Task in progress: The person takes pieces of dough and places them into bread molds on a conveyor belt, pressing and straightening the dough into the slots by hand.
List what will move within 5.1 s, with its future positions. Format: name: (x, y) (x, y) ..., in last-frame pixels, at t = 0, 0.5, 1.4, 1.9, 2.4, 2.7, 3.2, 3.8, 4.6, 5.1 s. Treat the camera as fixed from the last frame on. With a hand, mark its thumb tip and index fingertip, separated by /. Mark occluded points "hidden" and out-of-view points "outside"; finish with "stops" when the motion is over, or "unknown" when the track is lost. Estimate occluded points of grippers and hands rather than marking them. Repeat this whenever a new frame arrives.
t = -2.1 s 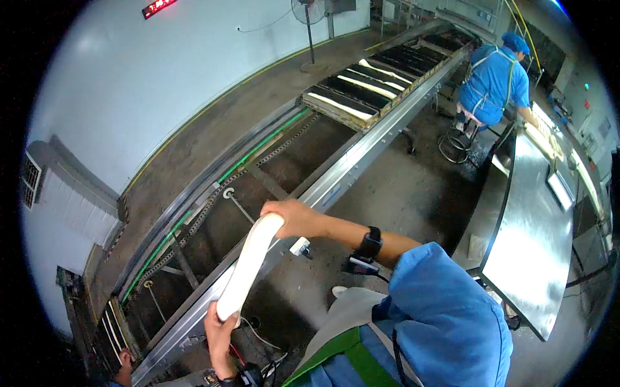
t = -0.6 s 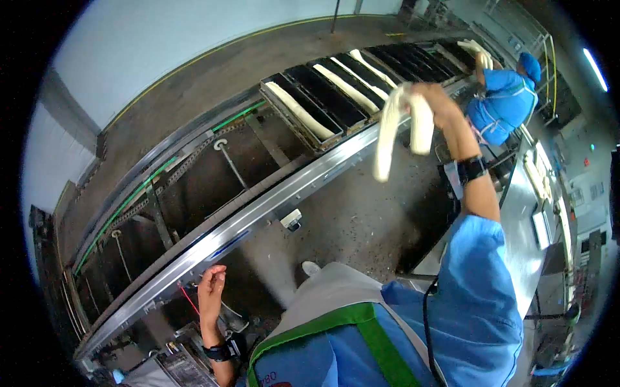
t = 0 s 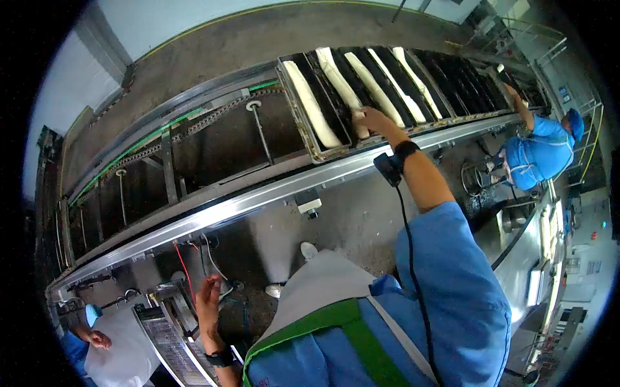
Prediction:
long white dough log: (339, 87) (358, 91) (343, 90) stops
long white dough log: hidden hidden hidden (346, 374) (346, 374) (346, 374) (323, 345) (457, 84) (396, 84) (393, 83)
black five-slot bread mold: (460, 85) (460, 85) (460, 85) (460, 85) (491, 89) (486, 104) (482, 106) (462, 93) (420, 97) (413, 105)
left hand: (218, 284)/(219, 277) (278, 263)/(276, 256) (343, 256)/(339, 253) (410, 245)/(404, 241) (360, 302)/(346, 307) (343, 356)/(331, 371) (344, 369)/(330, 367) (469, 78)/(453, 68) (400, 122)/(397, 125) (415, 209)/(410, 202)
right hand: (350, 121)/(358, 110) (366, 126)/(358, 107) (411, 52)/(414, 42) (411, 57)/(404, 47) (479, 99)/(474, 91) (463, 113)/(457, 105) (453, 137)/(449, 130) (484, 115)/(481, 109) (474, 111)/(474, 111) (463, 116)/(467, 120)

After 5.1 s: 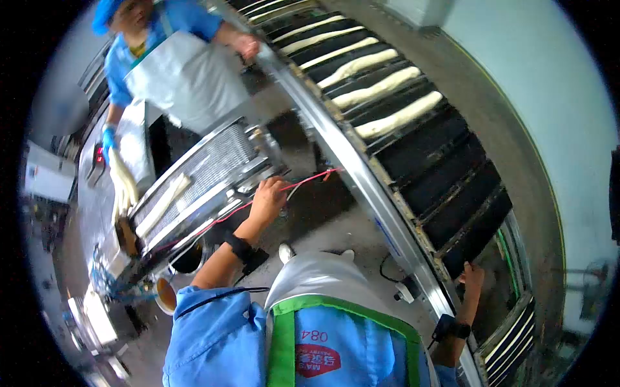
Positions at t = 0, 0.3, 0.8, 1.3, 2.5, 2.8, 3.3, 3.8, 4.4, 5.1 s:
long white dough log: (163, 205) (163, 205) (210, 200) (354, 203) (484, 211) stops
long white dough log: hidden hidden hidden hidden (169, 231) (190, 217) (302, 216) (502, 233) (498, 225) (477, 221)
black five-slot bread mold: (436, 179) (445, 178) (458, 168) (458, 177) (459, 183) (459, 186) (464, 167) stops
black five-slot bread mold: (509, 346) (509, 346) (509, 346) (509, 346) (509, 346) (509, 346) (509, 346) (485, 294) (483, 286) (485, 280)
left hand: (284, 195)/(287, 183) (219, 231)/(210, 218) (183, 224)/(179, 210) (297, 210)/(310, 152) (196, 227)/(189, 215) (166, 234)/(163, 228) (259, 212)/(261, 163) (477, 232)/(477, 218) (447, 233)/(455, 225) (305, 325)/(305, 318)
right hand: (469, 262)/(466, 271) (461, 264)/(460, 271) (437, 270)/(444, 268) (442, 283)/(450, 273) (456, 292)/(459, 284) (453, 294)/(457, 286) (491, 313)/(495, 306) (492, 344)/(496, 339) (491, 357)/(497, 352) (485, 355)/(480, 363)

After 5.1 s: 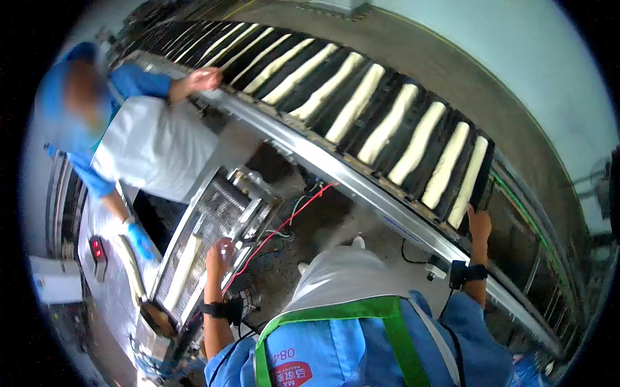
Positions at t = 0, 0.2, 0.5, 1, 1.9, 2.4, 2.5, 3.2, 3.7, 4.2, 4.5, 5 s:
long white dough log: hidden hidden (161, 327) (161, 327) (184, 292) (209, 293) (214, 300) (274, 308) (363, 307) (339, 382) (318, 327) (201, 326)
black five-slot bread mold: (417, 143) (398, 145) (392, 149) (381, 156) (368, 122) (368, 122) (368, 122) hidden hidden hidden hidden hidden
left hand: (230, 246)/(229, 241) (215, 273)/(216, 273) (195, 295)/(181, 288) (182, 315)/(166, 313) (176, 308)/(167, 303) (193, 302)/(186, 294) (196, 302)/(191, 292) (335, 247)/(328, 220) (298, 251)/(296, 222) (313, 306)/(303, 281) (323, 335)/(314, 312) (213, 316)/(212, 302)
right hand: (471, 205)/(476, 220) (453, 203)/(465, 212) (449, 201)/(463, 208) (442, 216)/(450, 224) (432, 260)/(438, 261) (446, 265)/(451, 264) (450, 265)/(453, 263) (478, 310)/(478, 312) (472, 314)/(473, 312) (442, 283)/(441, 274) (350, 289)/(350, 257) (247, 306)/(242, 289)

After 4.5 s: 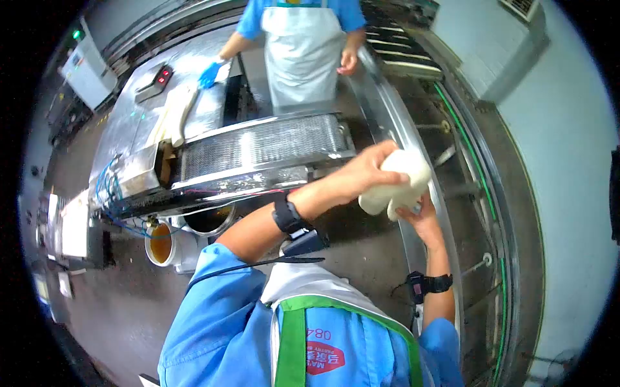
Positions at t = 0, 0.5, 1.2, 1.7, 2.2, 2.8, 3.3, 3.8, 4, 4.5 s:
long white dough log: (405, 174) (270, 134) (203, 116) (296, 120) (372, 180) (451, 296) (489, 339) (508, 323) (524, 284) (522, 232)
long white dough log: hidden hidden (182, 155) (195, 155) (209, 155) (261, 117) (397, 150) (476, 212) (508, 181) (504, 211)
left hand: (408, 180)/(405, 164) (265, 145)/(273, 137) (180, 162)/(172, 150) (177, 159)/(176, 157) (179, 168)/(177, 159) (238, 105)/(247, 103) (378, 143)/(382, 132) (471, 219)/(470, 209) (515, 183)/(513, 179) (503, 218)/(500, 219)
right hand: (398, 209)/(412, 185) (304, 162)/(308, 149) (221, 119)/(228, 118) (309, 131)/(316, 128) (379, 187)/(383, 181) (452, 298)/(455, 288) (485, 355)/(488, 345) (511, 339)/(508, 330) (535, 292)/(529, 286) (526, 234)/(520, 233)

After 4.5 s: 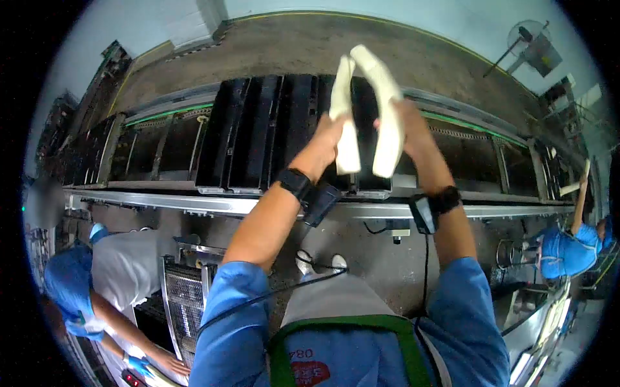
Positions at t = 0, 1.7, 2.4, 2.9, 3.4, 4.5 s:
long white dough log: (387, 106) (299, 194) stops
long white dough log: (343, 114) (252, 190) stops
long white dough log: hidden outside (215, 383) outside (153, 385) hidden
black five-slot bread mold: (291, 134) (227, 182) (230, 176) (246, 169) (229, 159) (212, 175)
left hand: (351, 118)/(349, 117) (227, 384)/(218, 383) outside outside (169, 384)/(165, 386) (276, 314)/(277, 296)
right hand: (394, 101)/(385, 104) (322, 228)/(326, 209) (328, 214)/(333, 195) (349, 212)/(349, 186) (337, 201)/(331, 182) (472, 255)/(483, 244)

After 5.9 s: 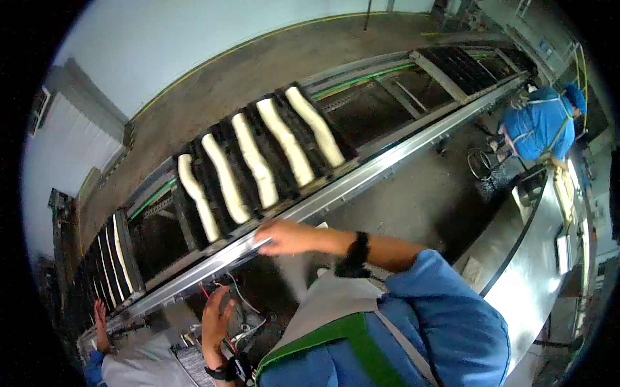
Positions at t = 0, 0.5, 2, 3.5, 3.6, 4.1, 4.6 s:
long white dough log: hidden hidden outside outside outside (114, 298) (162, 232)
black five-slot bread mold: (455, 70) (455, 70) (354, 97) (177, 270) (171, 274) (147, 289) (147, 289)
left hand: (232, 305)/(226, 292) (242, 301)/(235, 286) (236, 316)/(229, 307) outside outside (110, 293)/(104, 279) (175, 251)/(170, 251)
right hand: (265, 253)/(256, 242) (369, 194)/(368, 189) (376, 134)/(387, 130) (252, 222)/(255, 211) (250, 227)/(246, 214) (261, 241)/(254, 228) (288, 207)/(282, 195)

